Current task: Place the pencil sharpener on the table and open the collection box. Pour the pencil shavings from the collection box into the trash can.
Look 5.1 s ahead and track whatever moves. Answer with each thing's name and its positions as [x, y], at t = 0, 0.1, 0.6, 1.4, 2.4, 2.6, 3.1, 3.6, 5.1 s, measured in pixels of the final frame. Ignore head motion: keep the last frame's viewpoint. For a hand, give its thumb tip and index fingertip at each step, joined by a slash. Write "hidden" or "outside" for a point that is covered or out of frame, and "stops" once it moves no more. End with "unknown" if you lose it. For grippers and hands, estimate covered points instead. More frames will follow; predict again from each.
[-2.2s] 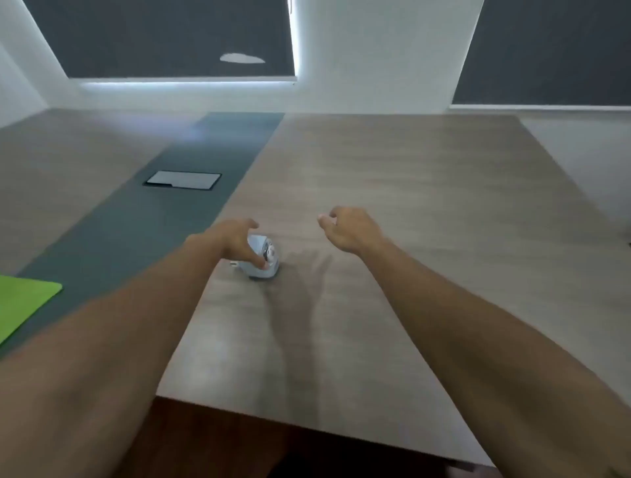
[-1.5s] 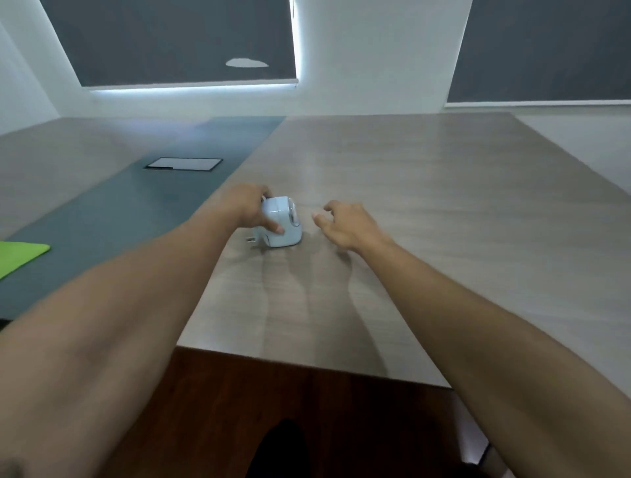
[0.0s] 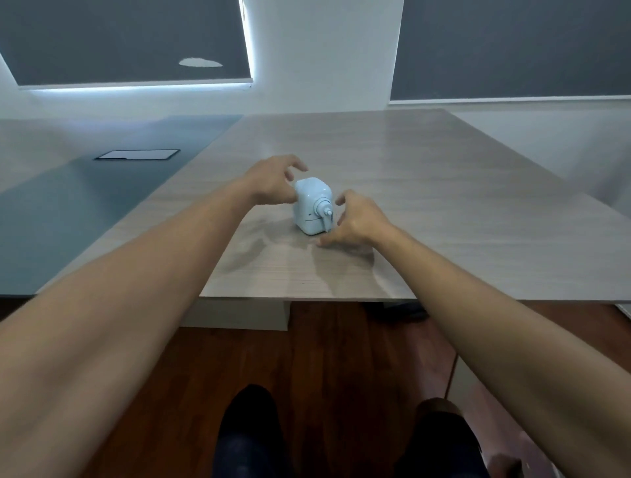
small blue shavings collection box: [320, 226] [320, 226] [320, 226] [328, 222] [339, 221] [350, 221] [412, 225] outside outside
left hand: [291, 195]/[303, 172] [299, 214]/[321, 178] [324, 220]/[326, 182] [342, 189]/[335, 188] [345, 186]/[332, 187] [343, 184]/[336, 184] [401, 189]/[386, 179] [598, 241]/[580, 258] [562, 467]/[553, 427]
right hand: [315, 243]/[337, 205] [325, 242]/[342, 220] [348, 192]/[351, 183] [320, 234]/[337, 214] [339, 237]/[349, 219] [355, 235]/[366, 217] [415, 242]/[428, 221] outside outside

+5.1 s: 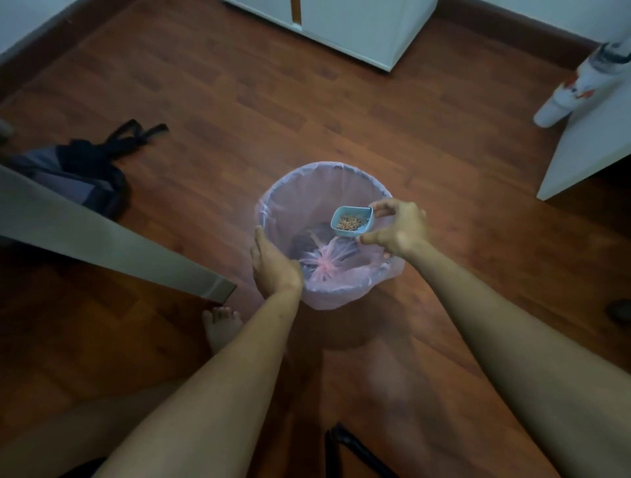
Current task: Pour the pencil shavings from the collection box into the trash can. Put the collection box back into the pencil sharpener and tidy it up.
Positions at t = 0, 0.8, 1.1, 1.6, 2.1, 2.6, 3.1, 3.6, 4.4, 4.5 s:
small blue shavings collection box: [352, 221] [343, 259] [341, 262] [342, 262] [339, 255] [336, 260] [351, 261] [329, 251] hidden hidden
trash can with pink liner: [328, 235] [358, 274] [360, 272] [360, 271] [361, 271] [361, 270] [347, 269] stops
left hand: [282, 260]/[256, 228] [299, 296]/[280, 250] [299, 295]/[279, 249] [300, 295]/[279, 249] [298, 294]/[279, 250] [297, 293]/[278, 251] [292, 286]/[274, 268] [263, 276]/[246, 242] unknown
right hand: [358, 242]/[368, 212] [343, 278]/[349, 250] [340, 278]/[340, 251] [335, 278]/[346, 253] [331, 273]/[347, 248] [325, 273]/[344, 253] [335, 270]/[357, 250] [331, 254]/[360, 224] unknown

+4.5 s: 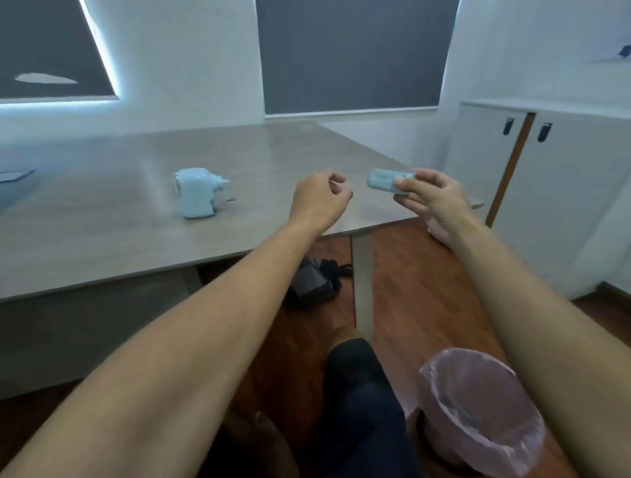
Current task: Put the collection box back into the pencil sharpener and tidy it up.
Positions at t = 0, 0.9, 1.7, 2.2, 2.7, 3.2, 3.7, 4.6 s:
small blue shavings collection box: [389, 180] [255, 199] [235, 200] [233, 200] [233, 199] [231, 199] [220, 200] hidden
left hand: [346, 189]/[346, 184] [229, 190]/[229, 177] [229, 180]/[232, 172] [236, 177]/[229, 182] [236, 175]/[228, 180] [235, 175]/[228, 181] [237, 172]/[228, 178] [207, 187]/[203, 173]
right hand: [396, 184]/[410, 175] [258, 202]/[272, 191] [237, 205]/[251, 192] [238, 209]/[249, 192] [241, 207]/[246, 190] [238, 208]/[242, 192] [214, 207]/[230, 199] [223, 216]/[220, 203]

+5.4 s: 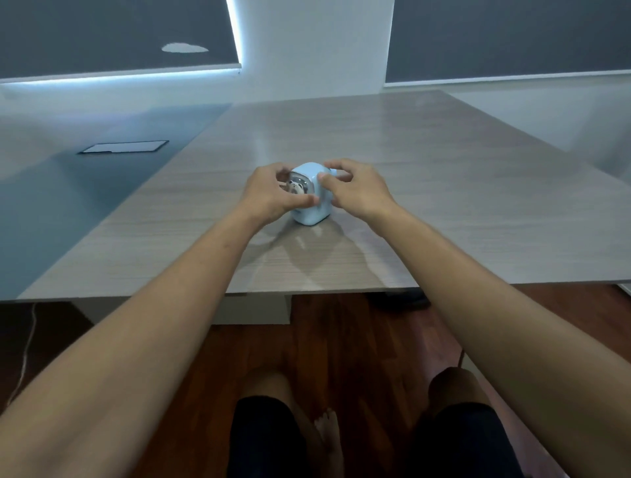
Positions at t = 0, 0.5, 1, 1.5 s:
light blue pencil sharpener: [311, 194] [213, 202] [163, 203] [163, 203]
left hand: [318, 203]/[300, 177] [230, 204]/[203, 189] [181, 203]/[147, 192] [181, 203]/[146, 187]
right hand: [319, 175]/[322, 167] [216, 181]/[221, 174] [167, 184]/[171, 177] [167, 182]/[173, 171]

